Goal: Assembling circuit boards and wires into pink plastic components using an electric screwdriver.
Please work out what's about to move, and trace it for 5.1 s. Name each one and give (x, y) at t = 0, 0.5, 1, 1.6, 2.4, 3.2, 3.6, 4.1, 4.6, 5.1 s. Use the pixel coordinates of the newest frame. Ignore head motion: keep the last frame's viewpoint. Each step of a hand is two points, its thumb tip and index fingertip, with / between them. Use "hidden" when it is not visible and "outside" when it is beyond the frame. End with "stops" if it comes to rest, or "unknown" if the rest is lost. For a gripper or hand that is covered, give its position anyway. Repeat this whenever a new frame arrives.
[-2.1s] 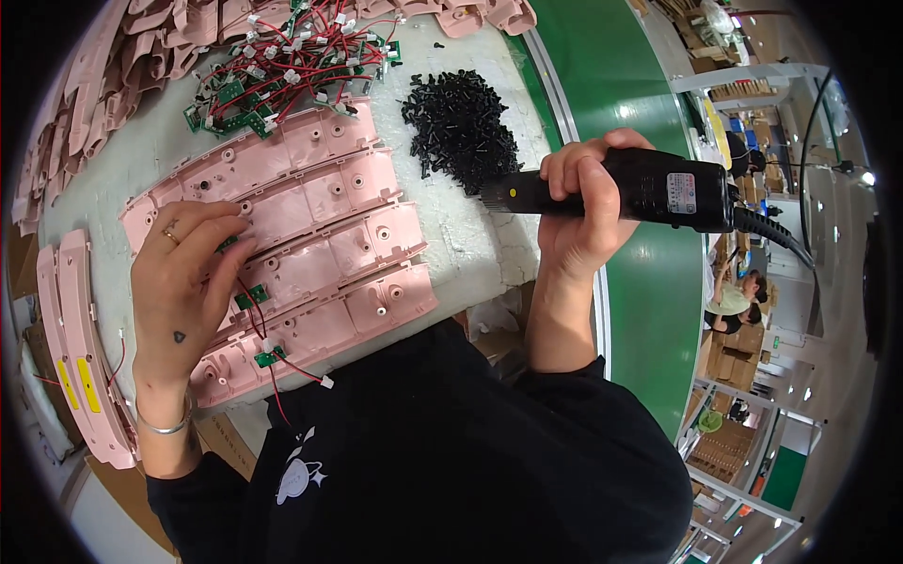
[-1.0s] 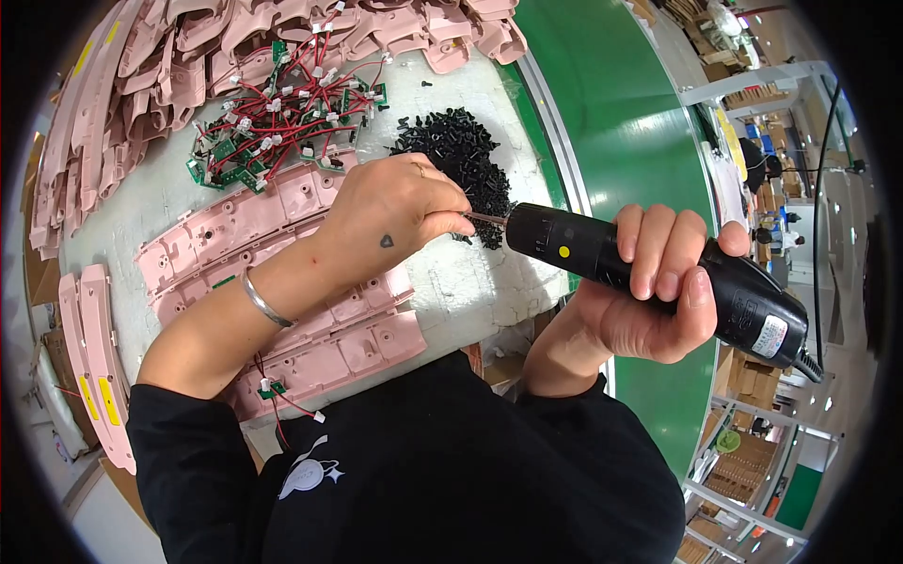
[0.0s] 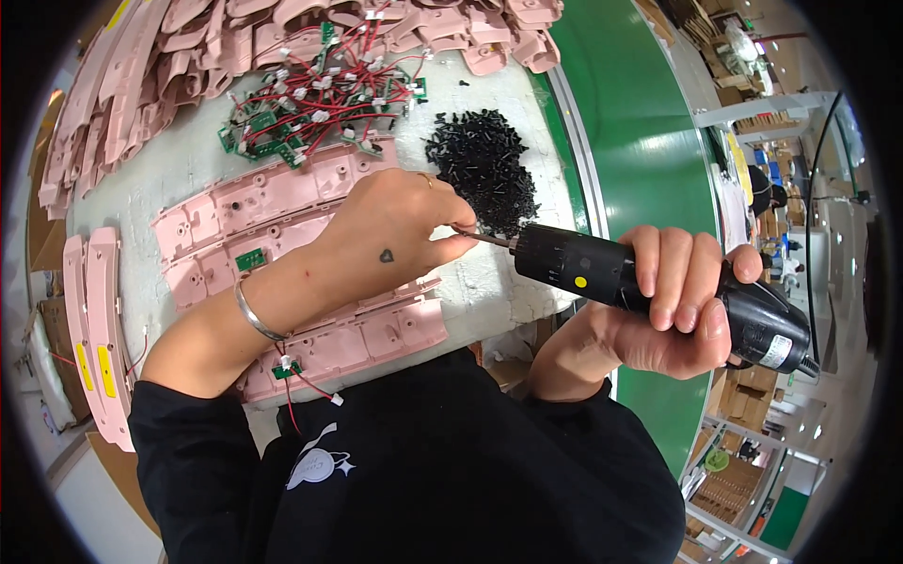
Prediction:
black electric screwdriver: (666, 289) (315, 343) (194, 291) (166, 321) (194, 416) (171, 369) (185, 342) (172, 368) (575, 211) (592, 212)
left hand: (460, 241)/(456, 227) (229, 262)/(215, 251) (256, 267)/(243, 254) (255, 267)/(244, 261) (195, 272)/(218, 248) (209, 254)/(191, 214) (239, 223)/(227, 193) (252, 232)/(244, 203) (235, 236)/(233, 215) (273, 242)/(271, 205)
right hand: (711, 322)/(751, 270) (367, 387)/(320, 249) (182, 281)/(150, 173) (178, 320)/(143, 269) unknown

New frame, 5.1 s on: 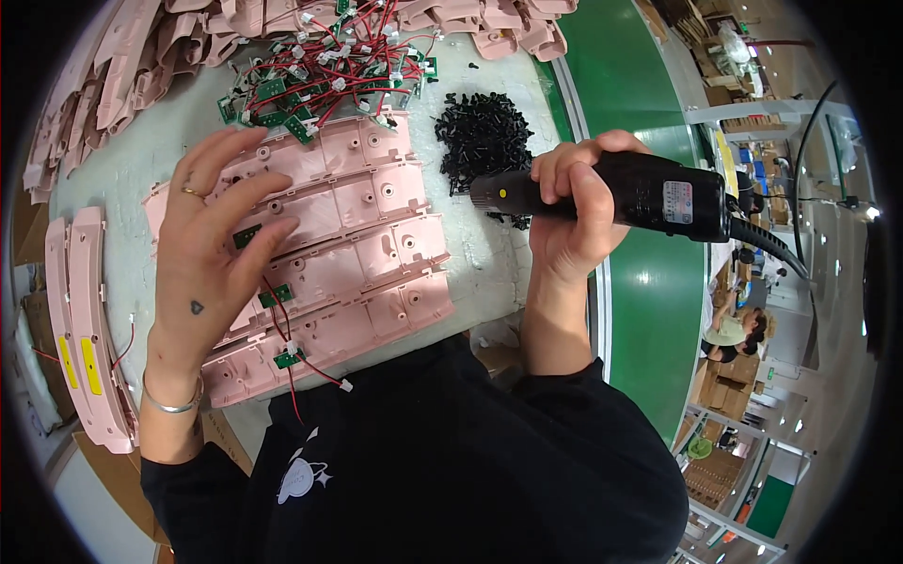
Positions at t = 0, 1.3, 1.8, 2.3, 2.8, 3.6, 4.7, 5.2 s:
black electric screwdriver: (610, 195) (688, 257) (660, 256) (659, 242) (667, 247) (673, 245) (353, 65) (279, 75)
green circuit board with red wire: hidden hidden (260, 93) (269, 89) outside outside (252, 175) (255, 175)
tangle of circuit boards and wires: (327, 73) (327, 73) (327, 73) (327, 73) (341, 56) (328, 74) stops
left hand: (274, 220)/(275, 178) (488, 210)/(478, 190) (453, 206)/(467, 177) (301, 131)/(279, 128) outside outside (252, 182)/(242, 168) (262, 183)/(246, 178)
right hand: (583, 169)/(611, 130) (730, 288)/(758, 240) (701, 277)/(735, 229) (691, 248)/(721, 198) (693, 250)/(720, 205) (702, 249)/(729, 193) (271, 69)/outside (213, 97)/(260, 5)

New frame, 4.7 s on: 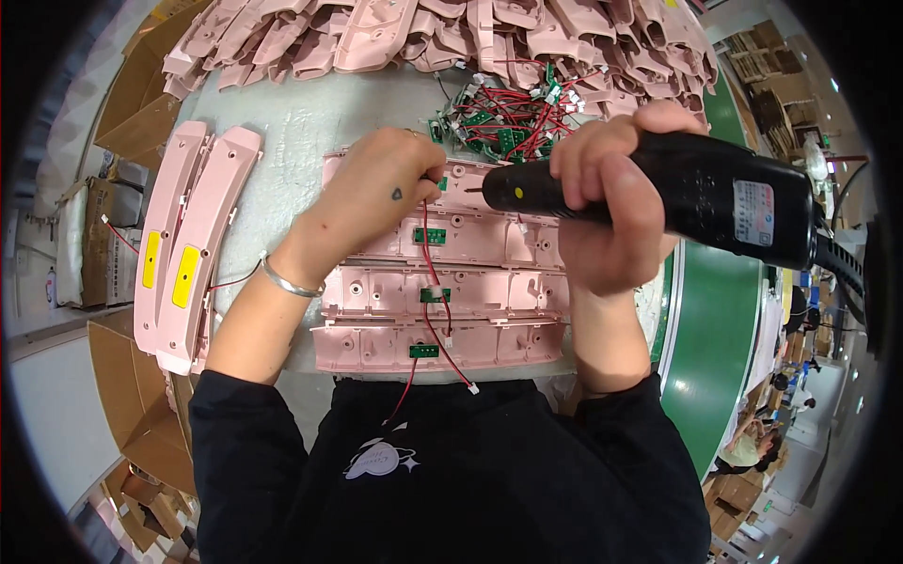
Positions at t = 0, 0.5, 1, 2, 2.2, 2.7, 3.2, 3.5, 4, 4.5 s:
black electric screwdriver: (656, 190) (599, 158) (573, 173) (717, 316) (719, 319) (746, 352) (756, 360) (754, 367) (752, 370) (746, 364)
left hand: (433, 189)/(430, 173) (441, 193)/(430, 183) (437, 191)/(439, 182) (441, 190)/(439, 177) (491, 216)/(494, 201) (618, 291)/(627, 277) (637, 292)/(641, 275) (637, 294)/(641, 278) (643, 297)/(641, 280) (622, 286)/(621, 271)
right hand: (615, 161)/(644, 95) (541, 136)/(579, 87) (476, 153)/(517, 115) (708, 295)/(729, 273) (715, 302)/(737, 279) (762, 355)/(789, 328) (776, 385)/(802, 361) (775, 397)/(803, 372) (775, 404)/(807, 382) (767, 400)/(807, 372)

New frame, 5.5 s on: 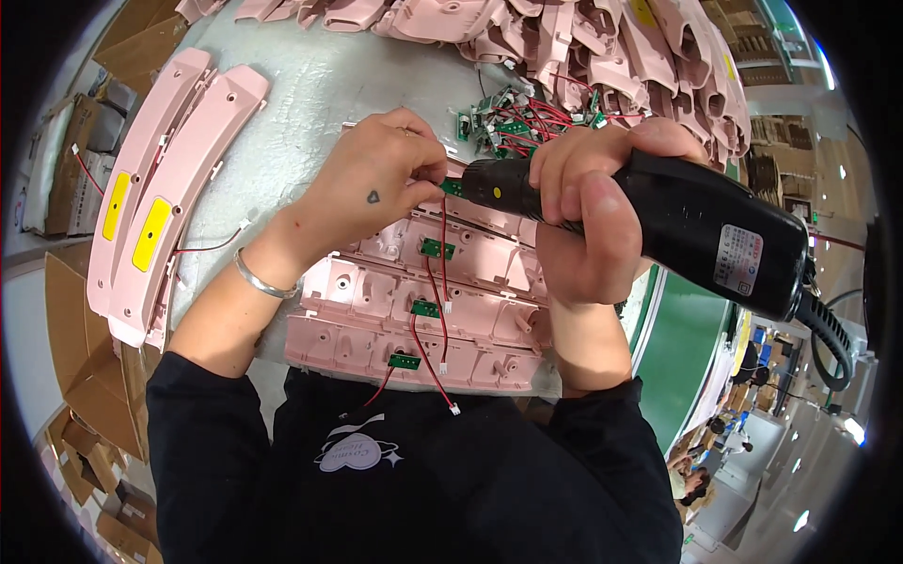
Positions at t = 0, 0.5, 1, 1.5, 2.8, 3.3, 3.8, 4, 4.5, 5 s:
black electric screwdriver: (642, 214) (617, 206) (670, 249) (680, 266) (586, 257) (751, 314) (696, 391) (689, 397) (681, 383) (681, 383)
tangle of circuit boards and wires: (529, 124) (529, 124) (529, 124) (529, 124) (529, 124) (529, 124) (543, 134) (549, 127) (526, 129) (540, 124)
left hand: (432, 190)/(431, 173) (434, 188)/(438, 175) (437, 183)/(441, 168) (456, 192)/(457, 175) (430, 166)/(453, 149) (418, 158)/(446, 147) (550, 201)/(580, 216) (546, 201)/(565, 209) (598, 148)/(607, 141) (569, 194)/(574, 193)
right hand: (592, 178)/(637, 105) (518, 158)/(571, 120) (694, 269)/(766, 163) (724, 322)/(802, 235) (476, 230)/(553, 182) (775, 330)/(817, 270) (698, 373)/(709, 360) (690, 380)/(700, 368) (682, 367)/(690, 356) (683, 366)/(691, 354)

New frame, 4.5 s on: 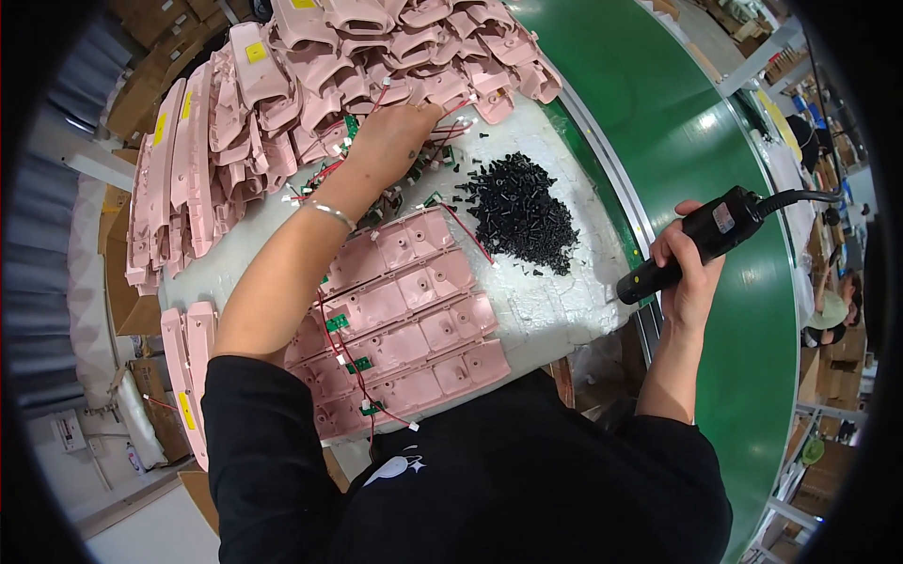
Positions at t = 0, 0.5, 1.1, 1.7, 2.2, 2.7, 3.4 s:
black electric screwdriver: (691, 244) (694, 242) (690, 242) (614, 223) (609, 224) (592, 234) (592, 234)
pink plastic housing: (412, 389) (412, 389) (412, 389) (412, 389) (412, 389) (412, 389) (396, 526)
tangle of circuit boards and wires: (381, 169) (375, 162) (381, 155) (385, 165) (385, 153) (363, 172) (363, 172)
left hand: (423, 130)/(423, 118) (432, 187)/(439, 181) (426, 199)/(433, 193) (355, 223)/(364, 210) (378, 190)/(386, 183) (314, 266)/(322, 237) (161, 411)/(151, 387)
right hand: (671, 228)/(678, 206) (675, 225)/(680, 202) (673, 223)/(679, 201) (603, 220)/(621, 186) (596, 223)/(619, 184) (514, 336)/(503, 311) (483, 483)/(480, 448)

